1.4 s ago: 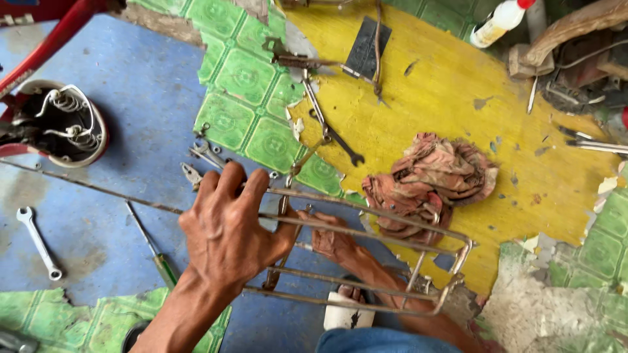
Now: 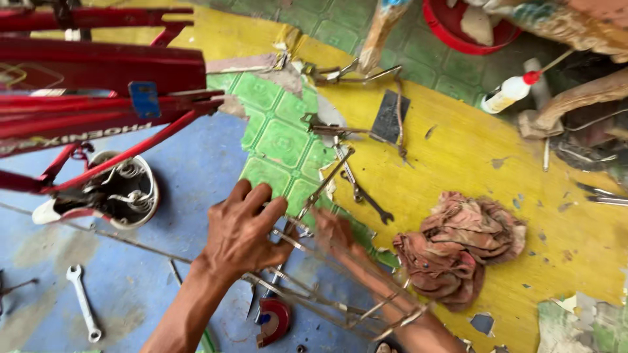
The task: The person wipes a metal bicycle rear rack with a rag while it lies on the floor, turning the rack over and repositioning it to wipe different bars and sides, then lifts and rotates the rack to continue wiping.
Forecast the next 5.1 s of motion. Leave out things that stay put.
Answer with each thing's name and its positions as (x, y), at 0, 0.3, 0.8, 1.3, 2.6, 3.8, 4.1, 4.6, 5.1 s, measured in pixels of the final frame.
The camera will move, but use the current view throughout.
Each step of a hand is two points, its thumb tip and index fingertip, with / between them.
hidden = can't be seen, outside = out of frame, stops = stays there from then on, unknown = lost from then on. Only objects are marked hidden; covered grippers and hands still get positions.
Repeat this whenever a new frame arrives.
metal bicycle rear rack: (329, 270) (321, 268) (299, 277) (284, 281) (277, 293) (268, 289) (272, 279) (263, 267) (260, 258)
left hand: (288, 232)/(280, 211) (283, 225)/(279, 198) (280, 237)/(308, 223) (255, 251)/(284, 233) (254, 281)/(277, 270) (222, 258)/(214, 247) (219, 254)/(211, 234) (219, 258)/(200, 244) (214, 256)/(197, 249)
right hand: (317, 224)/(311, 202) (311, 222)/(304, 205) (306, 223)/(296, 203) (307, 213)/(300, 194) (306, 216)/(297, 193) (302, 213)/(291, 199) (288, 242)/(269, 225) (310, 227)/(300, 210) (307, 222)/(297, 211)

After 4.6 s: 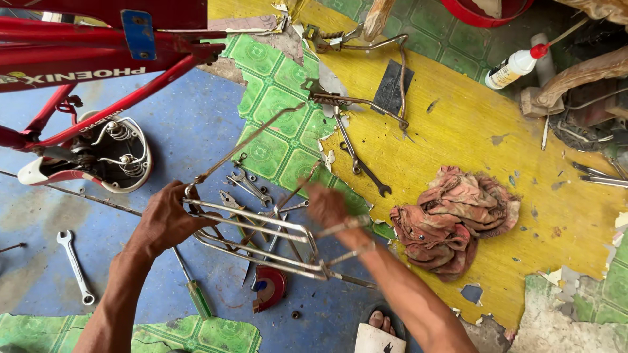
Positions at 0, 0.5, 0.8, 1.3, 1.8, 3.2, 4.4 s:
metal bicycle rear rack: (260, 233) (257, 225) (257, 233) (278, 247) (270, 242) (296, 264) (284, 264)
dirty reddish rag: (453, 220) (453, 220) (453, 220) (453, 220) (453, 220) (383, 209) (396, 195)
left hand: (216, 222)/(196, 208) (211, 220)/(192, 213) (209, 224)/(190, 211) (223, 221)/(210, 197) (220, 223)/(204, 205) (244, 223)/(242, 203) (230, 225)/(228, 206)
right hand: (307, 197)/(297, 180) (304, 191)/(295, 180) (306, 198)/(291, 187) (316, 190)/(300, 174) (321, 188)/(305, 169) (367, 206)/(364, 198) (405, 169)/(440, 141)

